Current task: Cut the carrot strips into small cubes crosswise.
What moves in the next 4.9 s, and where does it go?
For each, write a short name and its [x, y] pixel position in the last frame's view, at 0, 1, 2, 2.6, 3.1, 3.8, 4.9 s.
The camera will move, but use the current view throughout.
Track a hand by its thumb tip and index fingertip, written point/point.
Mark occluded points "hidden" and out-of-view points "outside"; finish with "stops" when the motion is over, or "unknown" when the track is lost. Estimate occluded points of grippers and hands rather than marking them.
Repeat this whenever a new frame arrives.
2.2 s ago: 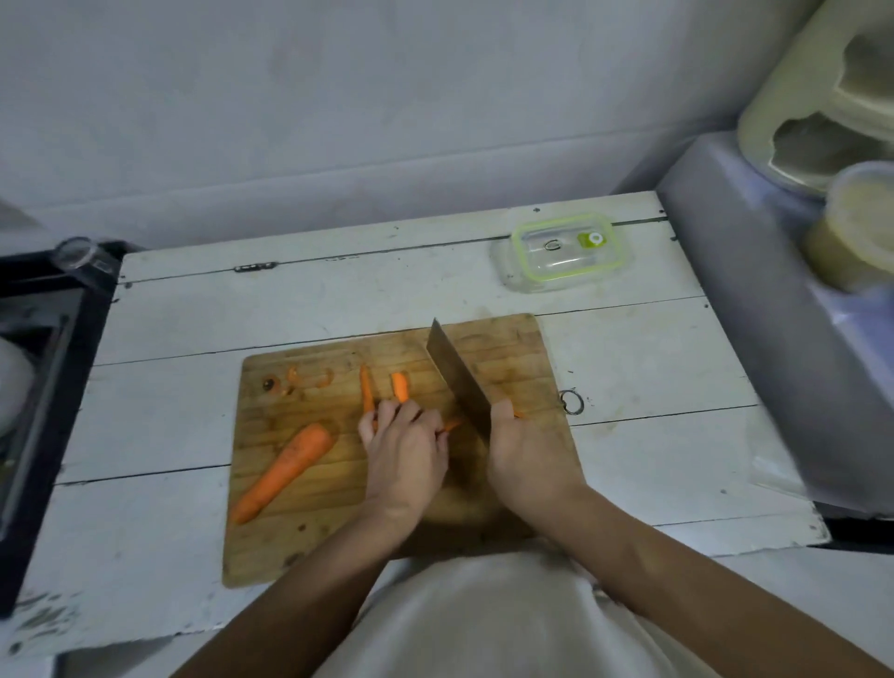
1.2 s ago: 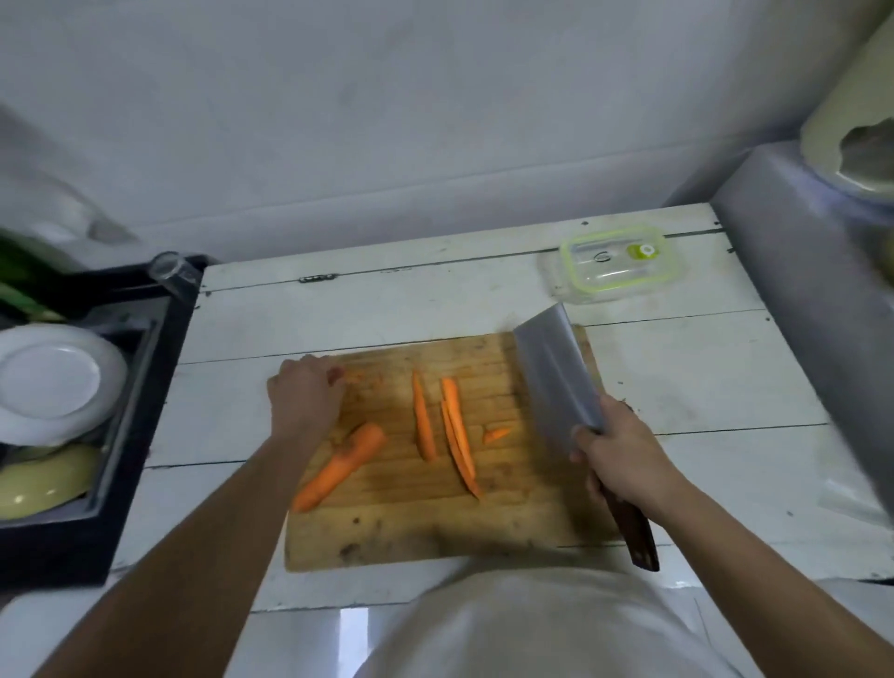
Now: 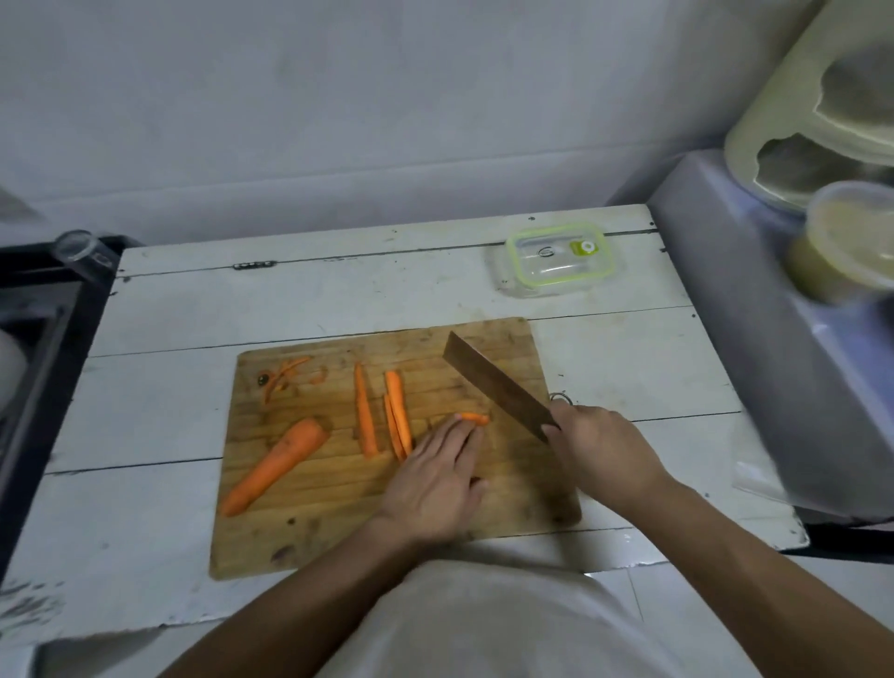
steel cleaver with wooden handle: [514, 398] [494, 421] [460, 405] [561, 401] [577, 406] [507, 406] [503, 415]
small carrot piece: [472, 418] [462, 415] [462, 404] [489, 408] [475, 418] [484, 424] [470, 425]
left hand: [490, 471]/[481, 414] [485, 468]/[474, 420] [488, 476]/[475, 431] [471, 424]/[486, 386] [472, 422]/[482, 410] [475, 422]/[478, 416] [473, 421]/[474, 422]
right hand: [546, 421]/[549, 415] [537, 467]/[545, 458] [526, 491]/[515, 449] [576, 429]/[580, 437] [587, 433]/[584, 436] [530, 439]/[538, 440] [537, 462]/[533, 456]

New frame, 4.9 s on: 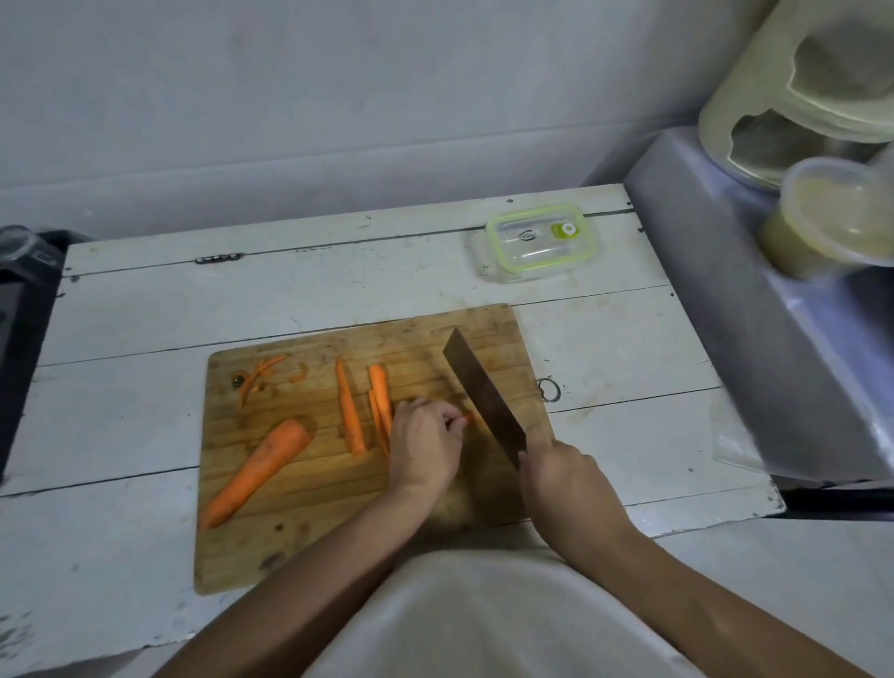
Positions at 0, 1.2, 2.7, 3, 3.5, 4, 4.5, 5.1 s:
steel cleaver with wooden handle: [493, 405] [483, 411] [503, 455] [493, 415] [505, 378] [486, 391] [494, 395] [480, 407]
small carrot piece: [461, 418] [457, 422] [471, 382] stops
tapered carrot strip: [348, 407] [348, 407] [358, 428] [345, 389] [342, 384] [338, 397] [300, 401] [300, 401]
slender carrot strip: [377, 422] [377, 422] [377, 422] [378, 423] [378, 425] [367, 420] [341, 427] [309, 435]
thick carrot strip: [383, 403] [383, 403] [383, 403] [383, 403] [383, 403] [383, 403] [385, 428] [410, 454]
left hand: [462, 413]/[463, 413] [449, 422]/[449, 426] [350, 382]/[379, 375] [384, 433]/[386, 417] [368, 417]/[359, 406] [366, 440]/[359, 420] [371, 414]/[410, 401] [401, 437]/[388, 453]
right hand: [530, 451]/[525, 445] [512, 449]/[513, 449] [555, 490]/[542, 483] [533, 439]/[526, 432] [535, 398]/[527, 405] [512, 408]/[503, 413] [523, 421]/[511, 422] [506, 438]/[506, 451]

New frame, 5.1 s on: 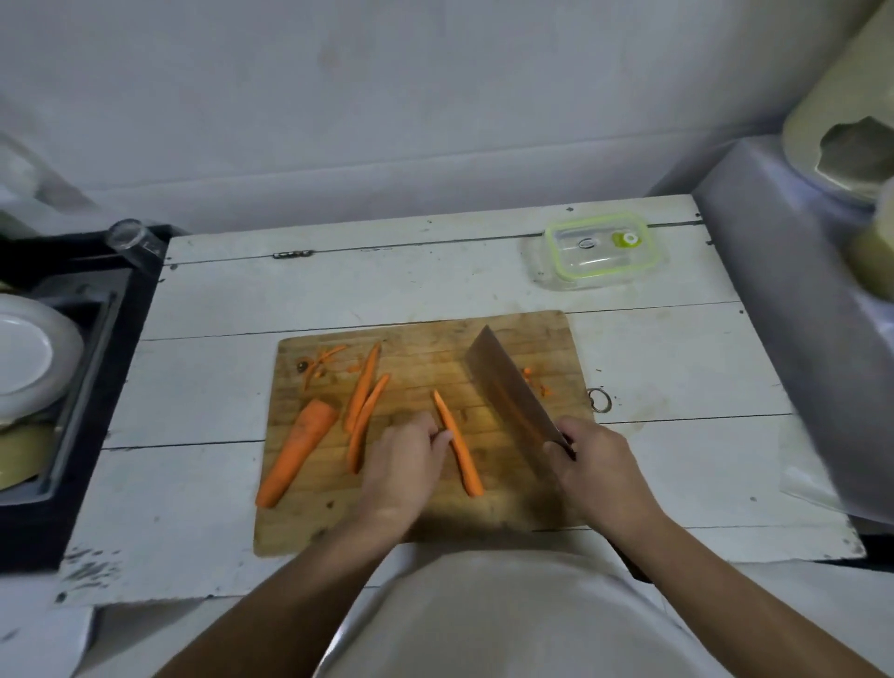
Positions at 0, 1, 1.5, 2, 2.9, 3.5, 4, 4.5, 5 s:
steel cleaver with wooden handle: [528, 408] [486, 430] [494, 431] [499, 439] [484, 433] [474, 422] [473, 426] [467, 420] [485, 417]
thick carrot strip: [458, 445] [459, 428] [459, 428] [457, 429] [452, 426] [449, 426] [447, 420] [449, 426] [453, 432]
left hand: [448, 431]/[434, 446] [469, 473]/[471, 440] [478, 494]/[484, 456] stops
right hand: [553, 442]/[552, 455] [540, 501]/[524, 462] [535, 479]/[526, 455] [556, 526]/[544, 488] [536, 483]/[523, 470] [524, 467]/[510, 446] [549, 528]/[522, 465] [512, 466]/[498, 438] [513, 451]/[517, 436]

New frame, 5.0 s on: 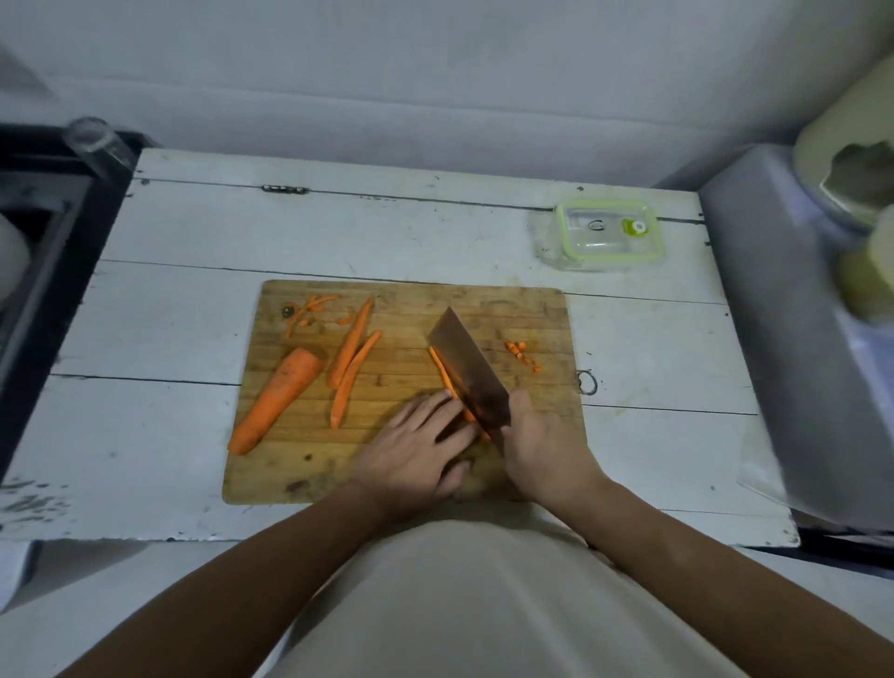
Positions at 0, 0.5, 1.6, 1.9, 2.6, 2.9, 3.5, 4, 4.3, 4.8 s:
steel cleaver with wooden handle: [479, 386] [471, 372] [515, 354] [594, 363] [555, 384] [561, 388] [556, 387] [523, 378] [509, 397] [501, 377]
thick carrot strip: [455, 396] [456, 393] [471, 392] [486, 404] [446, 399] [448, 394] [475, 402] [475, 397] stops
left hand: [462, 464]/[469, 429] [463, 464]/[468, 427] [460, 453]/[470, 420] [452, 412]/[509, 380] [447, 407]/[443, 394] [442, 392]/[439, 391] [470, 419]/[482, 392] [446, 432]/[477, 400] [452, 430]/[473, 403] [459, 432]/[475, 400]
right hand: [504, 422]/[509, 408] [504, 422]/[497, 403] [529, 380]/[528, 367] [606, 388]/[597, 372] [568, 413]/[566, 407] [576, 415]/[578, 414] [573, 425]/[572, 411] [555, 424]/[554, 415] [563, 460]/[547, 437] [545, 436]/[532, 420]

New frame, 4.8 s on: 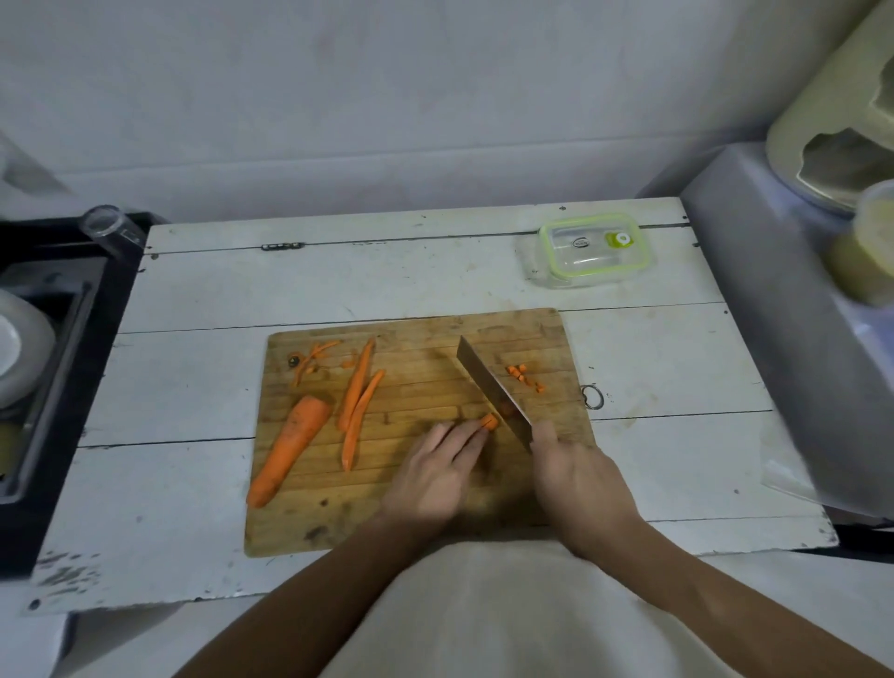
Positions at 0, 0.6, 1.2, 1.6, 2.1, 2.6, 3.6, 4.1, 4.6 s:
steel cleaver with wooden handle: [503, 403] [504, 419] [508, 423] [499, 420] [505, 422] [487, 412] [506, 414] [504, 409] [491, 413]
right hand: [553, 457]/[538, 443] [564, 484]/[543, 453] [555, 480]/[546, 461] [553, 481]/[535, 454] [549, 481]/[541, 461] [545, 466]/[526, 449] [565, 467]/[551, 451] [552, 460]/[544, 442] [555, 473]/[530, 441]

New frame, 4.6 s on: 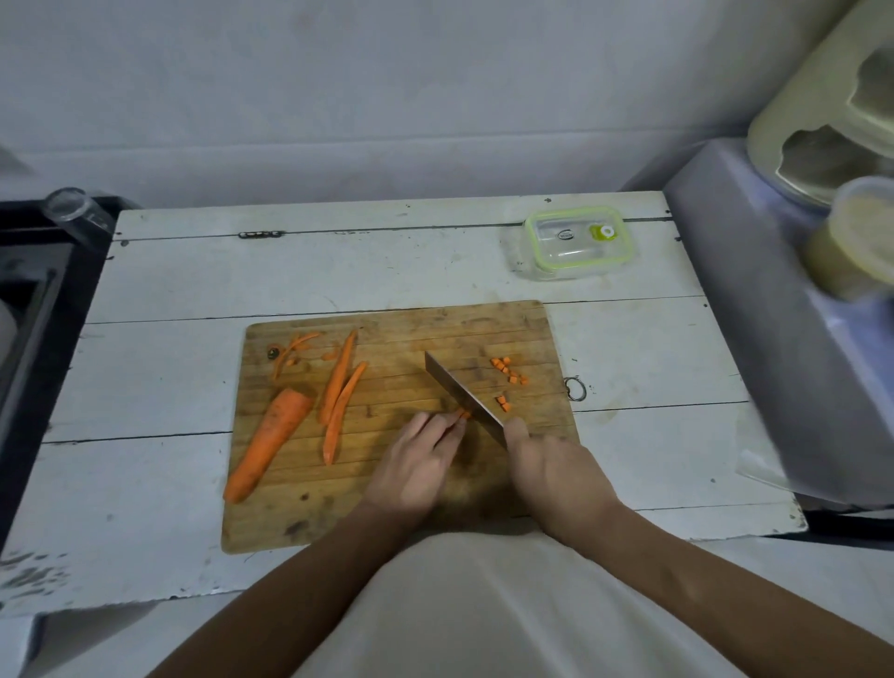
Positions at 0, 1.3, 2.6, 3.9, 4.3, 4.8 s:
steel cleaver with wooden handle: [475, 405] [485, 420] [461, 410] [481, 430] [461, 419] [514, 386]
left hand: [446, 450]/[459, 418] [444, 455]/[455, 416] [438, 458]/[448, 432] [442, 454]/[450, 432] [441, 458]/[446, 437] [441, 442]/[465, 404]
right hand: [538, 465]/[514, 433] [531, 469]/[524, 455] [525, 483]/[505, 445] [528, 479]/[526, 468] [529, 483]/[504, 451] [546, 413]/[555, 413]

